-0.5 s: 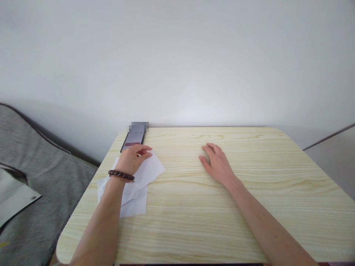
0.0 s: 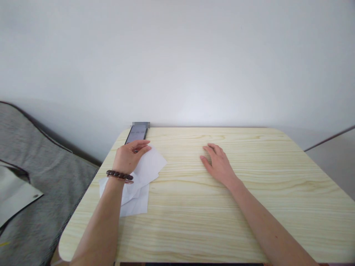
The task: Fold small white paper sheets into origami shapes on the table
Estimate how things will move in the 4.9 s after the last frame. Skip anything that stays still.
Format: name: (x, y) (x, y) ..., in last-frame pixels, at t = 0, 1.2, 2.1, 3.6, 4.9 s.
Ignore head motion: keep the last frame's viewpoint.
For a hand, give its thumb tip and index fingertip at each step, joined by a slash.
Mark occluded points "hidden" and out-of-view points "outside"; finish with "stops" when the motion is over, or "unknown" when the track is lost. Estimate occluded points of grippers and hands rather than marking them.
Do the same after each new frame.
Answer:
small white paper sheet: (150, 165) (203, 158) (200, 161) stops
left hand: (150, 147)/(149, 143) (201, 165)/(203, 163) (189, 145)/(195, 151) (198, 152)/(197, 154) (197, 151)/(196, 154)
right hand: (203, 157)/(204, 148) (208, 152)/(205, 154) (212, 154)/(202, 152) (212, 154)/(204, 147) (206, 155)/(204, 153)

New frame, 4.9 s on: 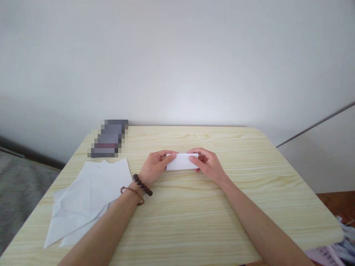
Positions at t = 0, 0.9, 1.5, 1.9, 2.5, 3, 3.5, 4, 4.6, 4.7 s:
small white paper sheet: (182, 162) (182, 162) (184, 166) (184, 168) (184, 167) (182, 165) (182, 164) (183, 166) (184, 169) (185, 169)
left hand: (179, 154)/(179, 156) (179, 154)/(178, 155) (182, 162)/(182, 161) (183, 163)/(183, 164) (182, 159)/(181, 161) (179, 157)/(178, 159) (179, 156)/(176, 158) (183, 160)/(180, 161) (182, 162)/(182, 164) (182, 163)/(182, 164)
right hand: (189, 158)/(187, 154) (189, 158)/(187, 155) (187, 162)/(186, 163) (187, 164)/(187, 166) (191, 162)/(191, 163) (197, 161)/(198, 162) (191, 160)/(188, 157) (190, 161)/(189, 162) stops

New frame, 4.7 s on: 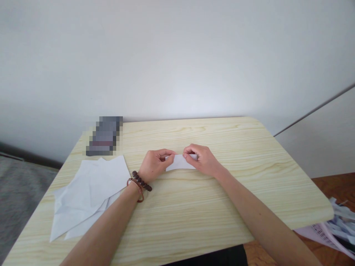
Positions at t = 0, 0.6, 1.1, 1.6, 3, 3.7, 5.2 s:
small white paper sheet: (180, 162) (183, 164) (180, 166) (188, 164) (179, 158) (178, 157) (169, 164)
right hand: (186, 156)/(185, 157) (187, 156)/(187, 160) (182, 160)/(180, 162) (192, 156)/(192, 159) (197, 147)/(196, 152) (186, 151)/(185, 149) (186, 162)/(176, 158)

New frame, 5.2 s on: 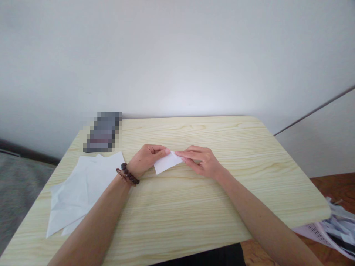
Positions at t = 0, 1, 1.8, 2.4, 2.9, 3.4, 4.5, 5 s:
small white paper sheet: (168, 162) (178, 157) (176, 158) (177, 158) stops
left hand: (172, 151)/(171, 158) (176, 157)/(177, 154) (174, 158)/(177, 152) (173, 158)/(177, 152) (173, 158)/(177, 152) (173, 159)/(178, 152) (178, 157)/(178, 152) (177, 157)/(177, 153)
right hand: (185, 160)/(175, 156) (185, 152)/(182, 150) (186, 161)/(176, 158) (187, 159)/(178, 156) (188, 160)/(178, 158) (188, 160)/(178, 158) (192, 162)/(181, 156) (187, 159)/(179, 154)

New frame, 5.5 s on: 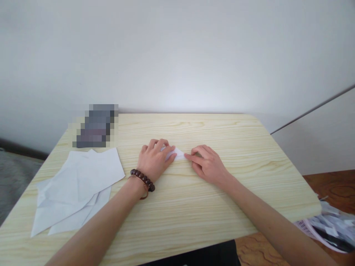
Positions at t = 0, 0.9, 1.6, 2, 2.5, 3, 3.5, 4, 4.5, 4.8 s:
small white paper sheet: (177, 154) (171, 164) (178, 163) (172, 167) (170, 165) (175, 167) (177, 149) stops
left hand: (174, 154)/(174, 149) (174, 153)/(175, 155) (170, 154)/(172, 157) (175, 155)/(175, 160) (174, 153)/(171, 160) (168, 155)/(176, 158) (170, 152)/(173, 149) (172, 155)/(175, 151) stops
right hand: (193, 161)/(185, 158) (177, 155)/(177, 158) (185, 154)/(185, 158) (181, 157)/(181, 161) (188, 155)/(186, 160) (185, 153)/(186, 156) (185, 162)/(182, 150) (184, 153)/(183, 154) stops

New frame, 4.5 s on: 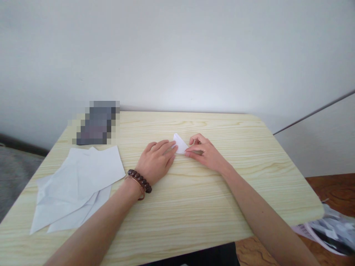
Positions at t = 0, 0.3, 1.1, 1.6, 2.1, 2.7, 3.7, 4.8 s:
right hand: (186, 155)/(185, 155) (186, 153)/(186, 154) (188, 148)/(188, 150) (186, 148)/(189, 150) (187, 150)/(186, 151) (188, 144)/(189, 147) stops

